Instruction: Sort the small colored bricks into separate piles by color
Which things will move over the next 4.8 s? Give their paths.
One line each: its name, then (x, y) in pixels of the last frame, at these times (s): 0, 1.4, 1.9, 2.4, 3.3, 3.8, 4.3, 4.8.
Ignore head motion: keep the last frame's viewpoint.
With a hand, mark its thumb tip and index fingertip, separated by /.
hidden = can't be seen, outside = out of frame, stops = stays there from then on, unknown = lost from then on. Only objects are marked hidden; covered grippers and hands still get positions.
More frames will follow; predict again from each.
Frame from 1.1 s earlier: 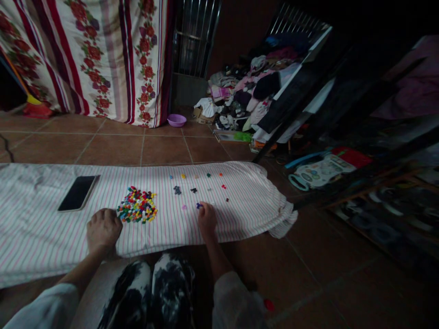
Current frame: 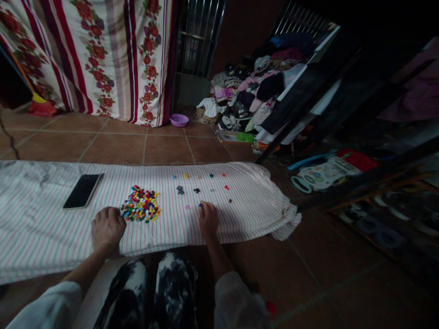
right hand: (202, 207)/(201, 202) (203, 207)/(202, 203) (206, 206)/(204, 202) (207, 206)/(205, 202) (208, 207)/(208, 202) (179, 209)/(173, 205) (160, 209)/(152, 206) (153, 203)/(149, 200)

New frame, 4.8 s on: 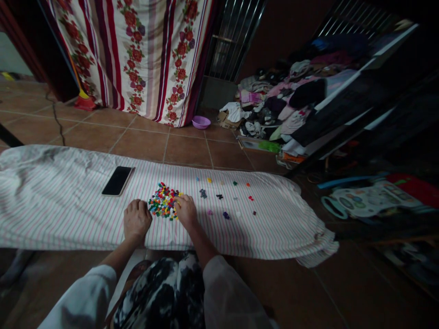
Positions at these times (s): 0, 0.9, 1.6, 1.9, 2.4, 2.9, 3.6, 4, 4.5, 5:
small dark gray brick: hidden (186, 198) (202, 192) (202, 193) (202, 193) hidden hidden hidden hidden hidden
right hand: (177, 203)/(173, 199) (188, 200)/(186, 197) (204, 196)/(201, 193) (204, 196)/(200, 192) (204, 196)/(200, 191) (181, 214)/(179, 216) (180, 215)/(176, 214) (178, 215)/(176, 214) (177, 212)/(175, 212) (179, 212)/(176, 210)

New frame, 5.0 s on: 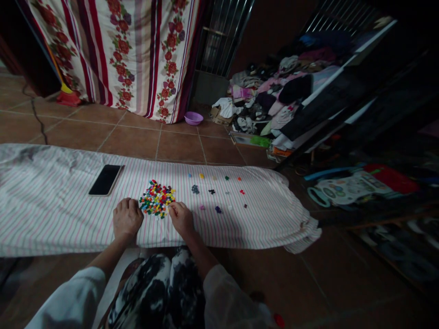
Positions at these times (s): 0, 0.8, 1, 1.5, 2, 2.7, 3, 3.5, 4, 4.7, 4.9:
small light gray brick: (168, 205) (213, 193) (221, 194) (229, 194) (226, 193) (225, 192) hidden hidden hidden hidden hidden
right hand: (172, 208)/(169, 207) (215, 198)/(211, 194) (223, 197)/(220, 193) (232, 197)/(231, 192) (227, 194)/(225, 191) (227, 193)/(224, 190) (227, 193)/(226, 189) (197, 197)/(194, 192) (153, 211)/(154, 196) (155, 203)/(154, 194) (155, 211)/(154, 209)

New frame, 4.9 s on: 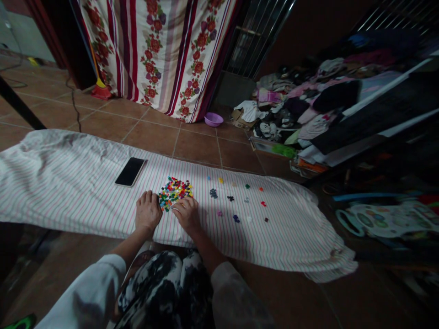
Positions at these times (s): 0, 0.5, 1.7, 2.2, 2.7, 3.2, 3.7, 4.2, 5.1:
small light gray brick: hidden hidden (174, 209) (196, 207) (242, 200) (246, 203) (245, 202) (246, 201) hidden
right hand: (172, 209)/(172, 207) (169, 211)/(169, 207) (173, 213)/(171, 211) (199, 213)/(194, 207) (244, 204)/(239, 199) (248, 205)/(248, 199) (246, 202)/(245, 199) (248, 202)/(247, 198) (187, 204)/(181, 198)

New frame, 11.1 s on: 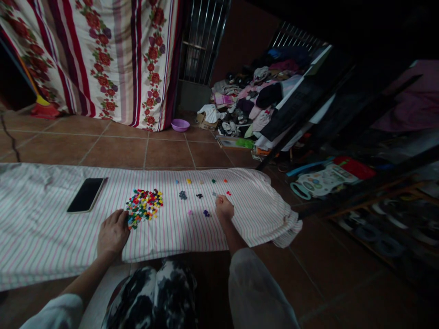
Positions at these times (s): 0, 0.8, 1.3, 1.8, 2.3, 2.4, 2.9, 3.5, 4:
right hand: (220, 200)/(218, 197) (219, 198)/(217, 194) (219, 196)/(216, 193) (180, 201)/(175, 199) (156, 206)/(147, 202) (154, 207)/(146, 202) (148, 202)/(144, 201) stops

